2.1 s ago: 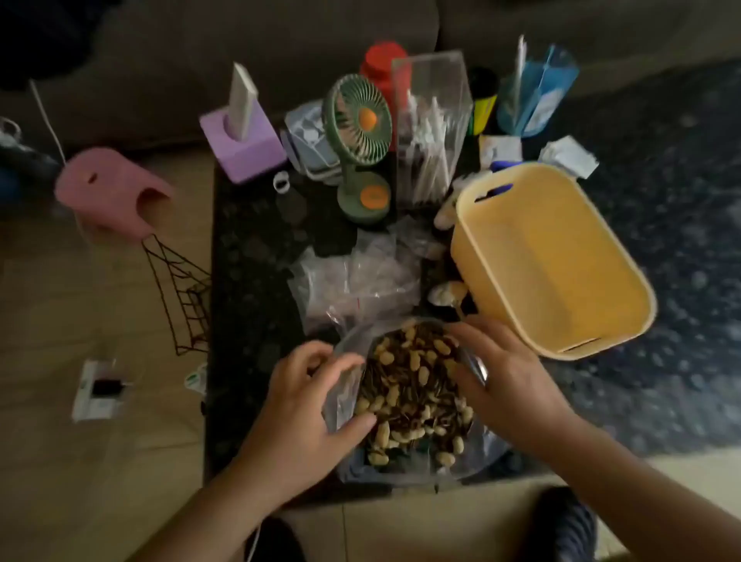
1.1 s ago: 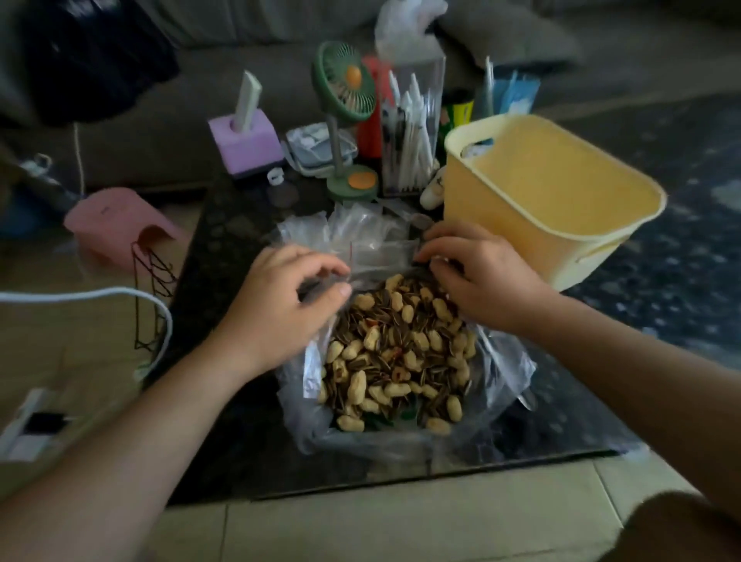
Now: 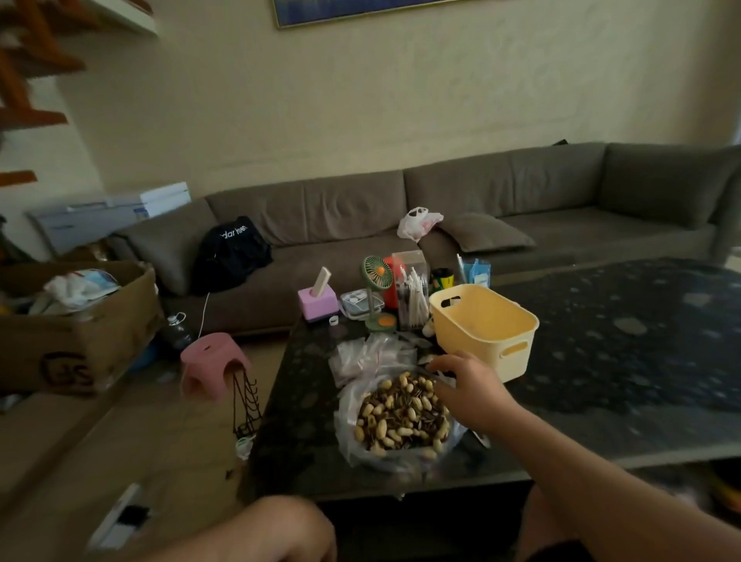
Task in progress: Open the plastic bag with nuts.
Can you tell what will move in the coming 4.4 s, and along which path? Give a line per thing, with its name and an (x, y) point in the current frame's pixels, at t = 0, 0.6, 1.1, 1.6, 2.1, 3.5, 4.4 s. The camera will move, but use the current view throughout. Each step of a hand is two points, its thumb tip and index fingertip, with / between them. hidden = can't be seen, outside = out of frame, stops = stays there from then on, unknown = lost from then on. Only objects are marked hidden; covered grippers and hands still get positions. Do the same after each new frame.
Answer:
large clear plastic bag of nuts: (401, 419) (400, 414) (397, 413) (386, 385) (385, 394) stops
right hand: (435, 382)/(423, 368) (426, 380)/(413, 367) (432, 379)/(432, 364) (460, 333)/(441, 340) (406, 349)/(399, 345) (378, 351)/(379, 352) (395, 347)/(393, 344)

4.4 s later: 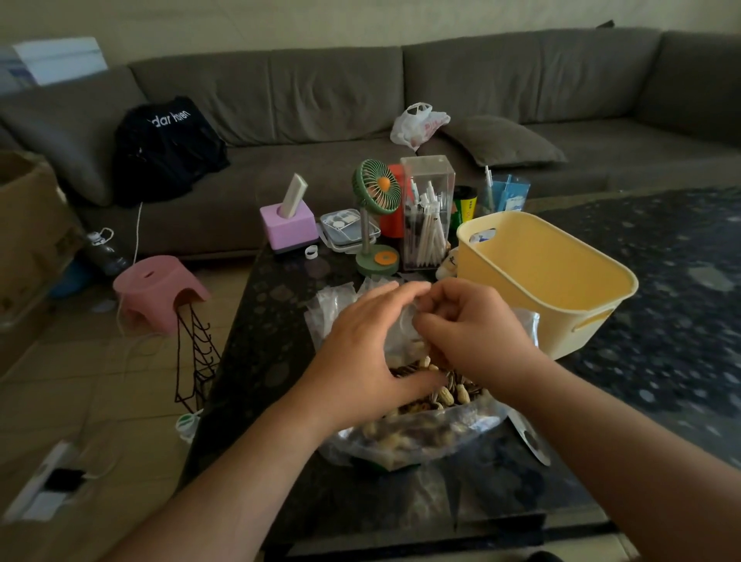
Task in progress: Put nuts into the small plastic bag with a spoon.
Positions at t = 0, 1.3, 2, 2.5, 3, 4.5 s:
small clear zip bag: (403, 334) (410, 349) (418, 330) (390, 329) (393, 344) (375, 334)
long metal spoon: (523, 431) (557, 441) (574, 223) (476, 291) (477, 304) (507, 301)
left hand: (446, 373)/(429, 282) (449, 384)/(429, 310) (455, 367)/(434, 294) (428, 344)/(409, 302) (428, 369)/(406, 296) (393, 363)/(381, 312)
right hand: (422, 321)/(420, 316) (491, 385)/(493, 380) (535, 241)/(529, 235) (467, 301)/(470, 302) (468, 334)/(467, 339) (474, 317)/(462, 327)

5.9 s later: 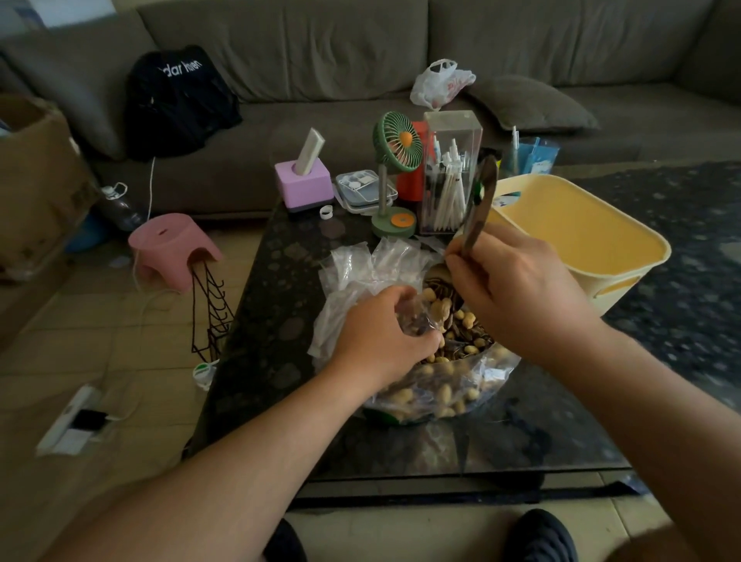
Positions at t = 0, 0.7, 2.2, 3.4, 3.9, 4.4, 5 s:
small clear zip bag: (413, 315) (414, 311) (396, 303) (399, 311) (417, 319) stops
long metal spoon: (470, 232) (491, 242) (464, 270) (520, 258) (561, 217) (483, 273) (549, 245)
left hand: (440, 328)/(414, 287) (440, 325)/(408, 270) (425, 310)/(389, 244) (424, 327)/(405, 280) (444, 333)/(418, 277) (450, 331)/(411, 263) (439, 329)/(421, 301)
right hand: (454, 251)/(458, 259) (461, 253)/(452, 252) (446, 305)/(461, 324) (488, 271)/(482, 280) (508, 235)/(498, 249) (460, 273)/(453, 272) (496, 255)/(484, 255)

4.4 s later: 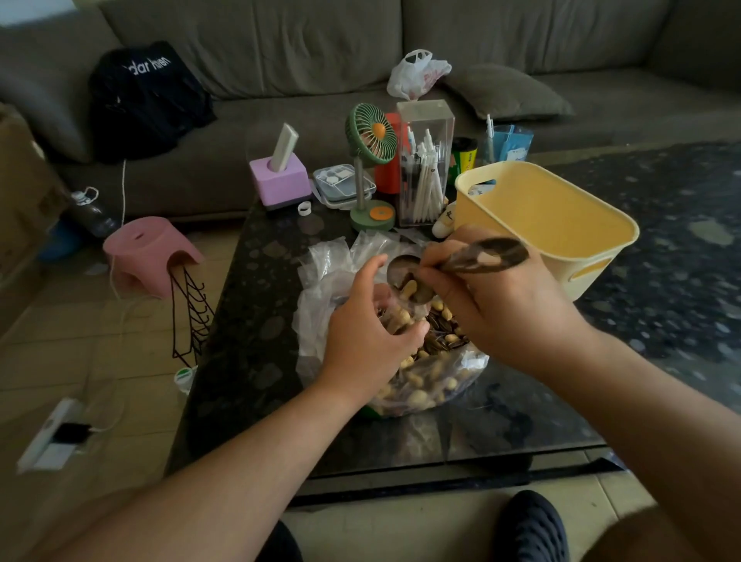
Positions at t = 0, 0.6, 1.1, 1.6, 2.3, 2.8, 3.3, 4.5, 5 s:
small clear zip bag: (397, 315) (397, 312) (383, 318) (369, 311) (356, 304) (362, 309) (384, 315) stops
long metal spoon: (454, 262) (517, 231) (491, 236) (447, 262) (459, 260) (505, 232) (522, 189) (536, 202) (495, 279)
left hand: (428, 322)/(387, 255) (417, 320)/(399, 293) (404, 340)/(401, 310) (377, 296)/(382, 289) (374, 299)/(371, 284) (389, 308)/(386, 283) (406, 329)/(403, 302) (403, 316)/(402, 299) (362, 280)/(376, 282)
right hand: (430, 262)/(425, 262) (466, 243)/(455, 243) (462, 261)/(456, 266) (434, 290)/(450, 303) (431, 285)/(431, 298) (478, 246)/(473, 257) (477, 215)/(468, 218) (496, 217)/(492, 224) (447, 287)/(436, 282)

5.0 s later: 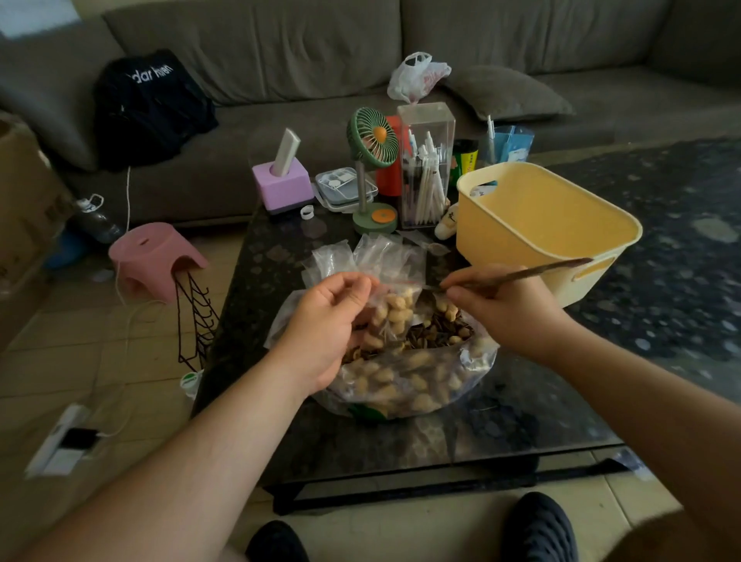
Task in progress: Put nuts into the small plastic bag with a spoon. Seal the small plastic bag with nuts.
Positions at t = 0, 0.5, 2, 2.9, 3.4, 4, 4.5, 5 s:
small clear zip bag: (384, 315) (404, 331) (386, 314) (380, 285) (385, 262) (386, 263) (393, 268) (389, 273)
long metal spoon: (498, 280) (482, 286) (436, 315) hidden hidden (460, 297) stops
left hand: (365, 282)/(380, 285) (391, 302)/(397, 297) (405, 308)/(402, 285) (385, 292)/(386, 273) (394, 283)/(384, 253) (363, 236)/(372, 240) (358, 252)/(370, 248) (357, 248)/(371, 244)
right hand: (450, 289)/(440, 284) (416, 289)/(411, 294) (460, 337)/(446, 335) (397, 264)/(396, 269) (409, 233)/(405, 240) (414, 237)/(411, 247) (419, 238)/(417, 243) (417, 248)/(414, 251)

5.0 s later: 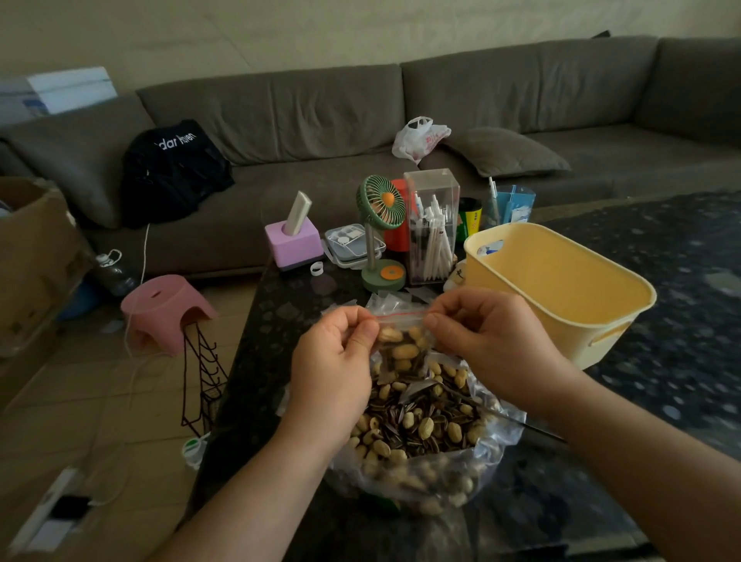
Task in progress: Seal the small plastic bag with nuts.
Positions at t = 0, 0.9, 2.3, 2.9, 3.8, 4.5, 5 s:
small clear zip bag: (401, 345) (407, 350) (415, 360) (416, 365) (411, 382) (406, 351) (414, 363)
left hand: (368, 318)/(382, 316) (386, 324)/(393, 323) (397, 334)/(405, 329) (399, 338)/(408, 334) (405, 347)/(408, 349) (399, 332)/(393, 313) (414, 355)/(405, 339)
right hand: (429, 321)/(426, 324) (424, 329)/(424, 325) (414, 333)/(419, 334) (411, 336)/(415, 336) (410, 367)/(417, 362) (437, 351)/(422, 334) (424, 320)/(413, 327)

